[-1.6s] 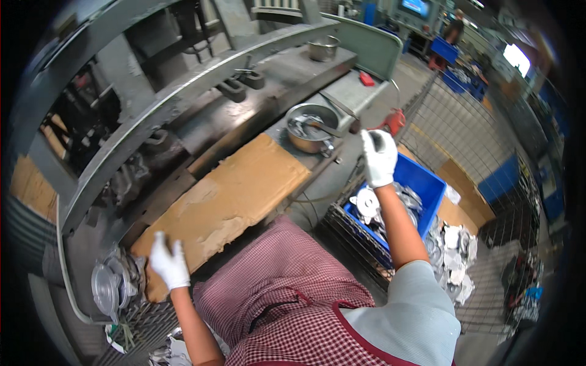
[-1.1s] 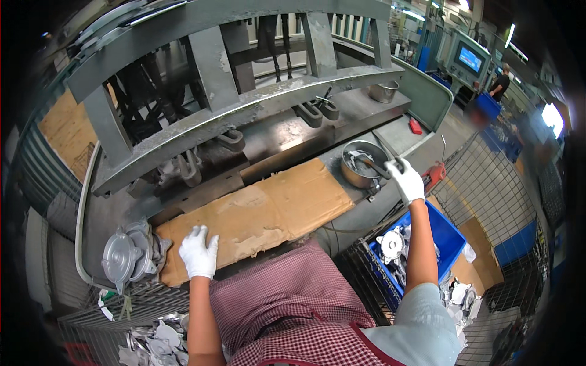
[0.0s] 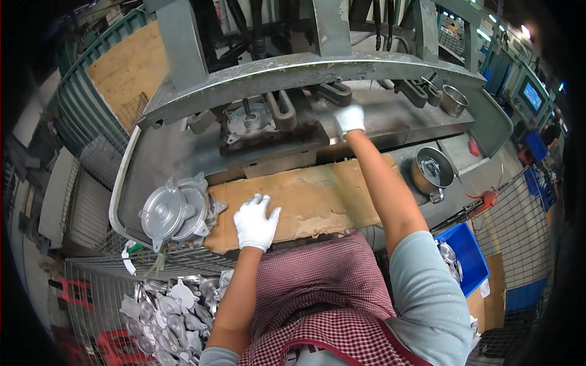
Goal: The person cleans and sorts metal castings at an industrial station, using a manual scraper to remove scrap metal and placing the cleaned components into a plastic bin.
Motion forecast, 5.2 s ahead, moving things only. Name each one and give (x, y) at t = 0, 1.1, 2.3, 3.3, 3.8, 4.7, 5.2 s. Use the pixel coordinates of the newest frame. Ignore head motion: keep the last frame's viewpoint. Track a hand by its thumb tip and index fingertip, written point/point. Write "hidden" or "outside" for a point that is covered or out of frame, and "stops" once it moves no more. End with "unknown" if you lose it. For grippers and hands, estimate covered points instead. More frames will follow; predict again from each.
dark long-handled brush: (327, 109) hidden hidden (439, 166) stops
round silver metal casting: hidden hidden hidden (262, 288) (254, 255) (162, 217) (160, 207)
round silver metal casting: hidden hidden hidden (296, 294) (343, 266) (339, 264) (337, 261)
left hand: (277, 210)/(267, 199) (286, 234)/(273, 218) (220, 314)/(220, 314) (265, 329)/(244, 322) (218, 311)/(227, 274) (129, 261)/(150, 247) (145, 201)/(146, 186)
right hand: (323, 109)/(334, 109) (468, 174)/(475, 165) (461, 194)/(474, 196) (306, 257)/(277, 280) (375, 235)/(343, 240) (382, 231)/(340, 238) (383, 229)/(341, 235)

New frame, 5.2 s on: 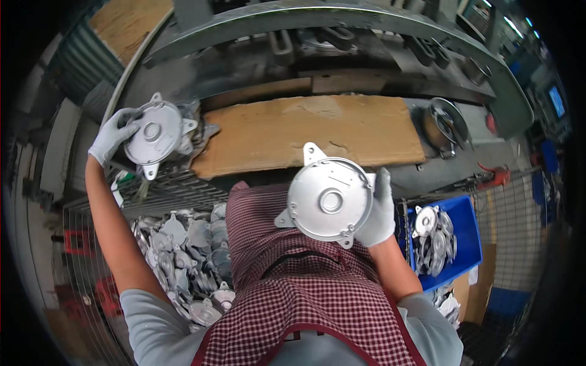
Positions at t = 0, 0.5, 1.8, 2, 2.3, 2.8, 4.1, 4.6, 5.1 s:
round silver metal casting: (331, 199) (326, 189) (218, 173) (123, 137) (133, 129) (117, 115) stops
left hand: (137, 127)/(140, 112) (256, 196)/(255, 197) (178, 158)/(178, 151) (111, 98)/(116, 98) (135, 90)/(133, 88) (248, 130)/(243, 125) (232, 124)/(222, 115) (236, 130)/(233, 125) (234, 127)/(232, 124)
right hand: (384, 171)/(337, 169) (387, 164)/(332, 160) (410, 154)/(437, 134) (465, 145)/(492, 142) (458, 137)/(472, 130) (472, 133)/(477, 130) (481, 145)/(485, 146) (480, 145)/(476, 154) (480, 144)/(477, 152)

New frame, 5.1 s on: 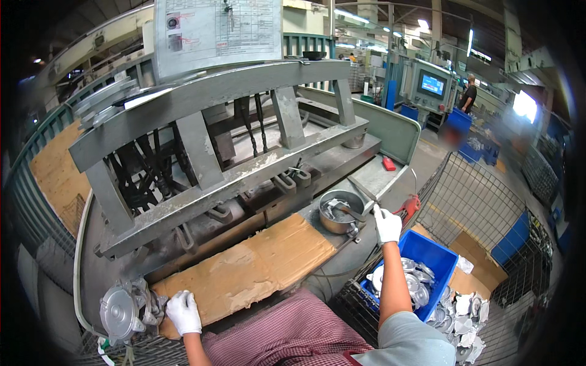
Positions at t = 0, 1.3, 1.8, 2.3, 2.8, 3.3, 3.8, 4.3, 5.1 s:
red air blow gun: (411, 207) (411, 207) (411, 207) (417, 201) (363, 221) (291, 187) (272, 184) (391, 198) (385, 241)
round silver metal casting: (220, 197) (220, 197) (220, 197) (220, 197) (220, 197) (220, 197) (220, 197) (220, 197) (214, 225)
round silver metal casting: (118, 312) (118, 312) (118, 312) (118, 312) (118, 312) (118, 312) (118, 312) (118, 312) (129, 330)
right hand: (375, 208)/(378, 213) (377, 206)/(380, 210) (378, 205)/(381, 210) (412, 194)/(432, 192) (351, 230)/(357, 216) (292, 196)/(304, 191) (274, 185)/(285, 182) (385, 200)/(396, 197) (232, 239)/(238, 229)

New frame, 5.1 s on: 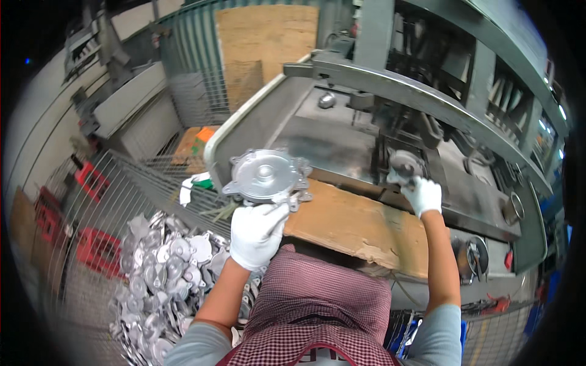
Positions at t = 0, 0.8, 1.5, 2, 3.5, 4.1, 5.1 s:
red air blow gun: (500, 304) (500, 304) (500, 304) (500, 304) (408, 267) (433, 277) (513, 285)
round silver metal casting: (406, 167) (376, 237) (376, 237) (377, 236) (379, 235) (380, 235) (383, 250)
round silver metal casting: (265, 174) (365, 156) (367, 142) stops
left hand: (281, 220)/(287, 208) (365, 176)/(361, 170) (374, 169)/(366, 161) (363, 245)/(361, 215) (364, 258)/(358, 218) (361, 257)/(360, 221) (358, 273)/(352, 255)
right hand: (404, 191)/(414, 189) (413, 289)/(421, 286) (487, 306)/(498, 309) (509, 296)/(505, 299) (392, 275)/(406, 274) (418, 287)/(431, 286) (506, 281)/(508, 281)

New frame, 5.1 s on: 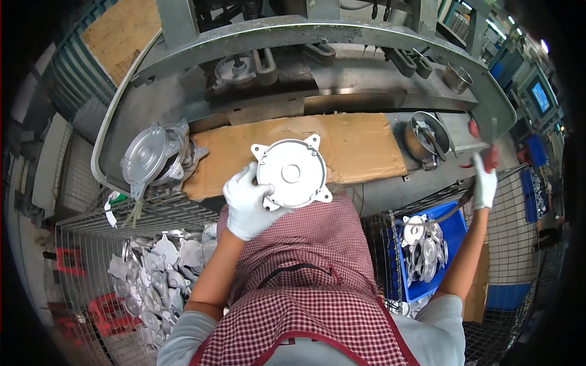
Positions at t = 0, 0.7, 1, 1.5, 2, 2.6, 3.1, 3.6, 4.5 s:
red air blow gun: (489, 159) (483, 179) stops
dark long-handled brush: (434, 142) (434, 142) (434, 142) (434, 142) (434, 142) (436, 144) (317, 56) (387, 54) (433, 145)
round silver metal casting: (291, 173) (321, 188) (352, 208) (434, 253) (442, 249) hidden hidden hidden hidden
left hand: (287, 206)/(268, 191) (313, 237)/(289, 206) (328, 250)/(322, 207) (251, 160)/(247, 147) (250, 159)/(245, 147) (259, 161)/(253, 152) (261, 160)/(255, 154) (260, 160)/(255, 155) (250, 161)/(238, 139)
right hand: (477, 155)/(479, 154) (411, 199)/(409, 199) (384, 204)/(361, 194) (435, 252)/(432, 249) (396, 213)/(397, 212) (442, 151)/(449, 144) (326, 62)/(328, 62) (401, 67)/(402, 66) (454, 155)/(451, 160)

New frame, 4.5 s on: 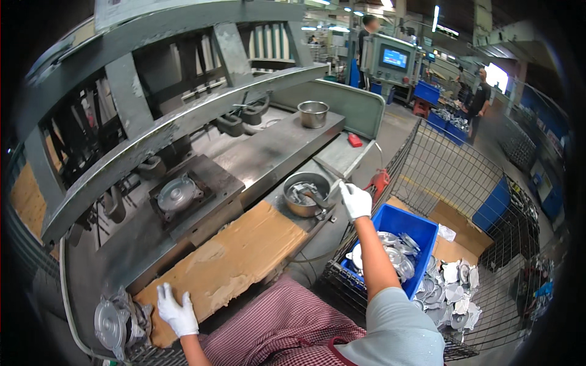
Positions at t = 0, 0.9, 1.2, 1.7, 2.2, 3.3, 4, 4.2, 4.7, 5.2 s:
dark long-handled brush: (315, 198) (315, 198) (315, 198) (315, 198) (315, 198) (315, 198) (315, 198) (315, 198) (317, 190) (240, 169)
left hand: (186, 298)/(166, 286) (177, 301)/(165, 292) (170, 300)/(159, 292) (175, 294)/(157, 289) (174, 297)/(159, 292) (205, 324)/(180, 311) (218, 318)/(198, 301) (184, 294)/(166, 284) (189, 297)/(175, 288) (190, 297)/(176, 289)
right hand: (341, 186)/(343, 190) (341, 180)/(344, 187) (343, 177)/(346, 185) (341, 179)/(343, 187) (340, 178)/(343, 188) (343, 181)/(345, 189) (347, 179)/(350, 180) (345, 179)/(350, 179) (319, 198)/(323, 188) (252, 173)/(254, 169)

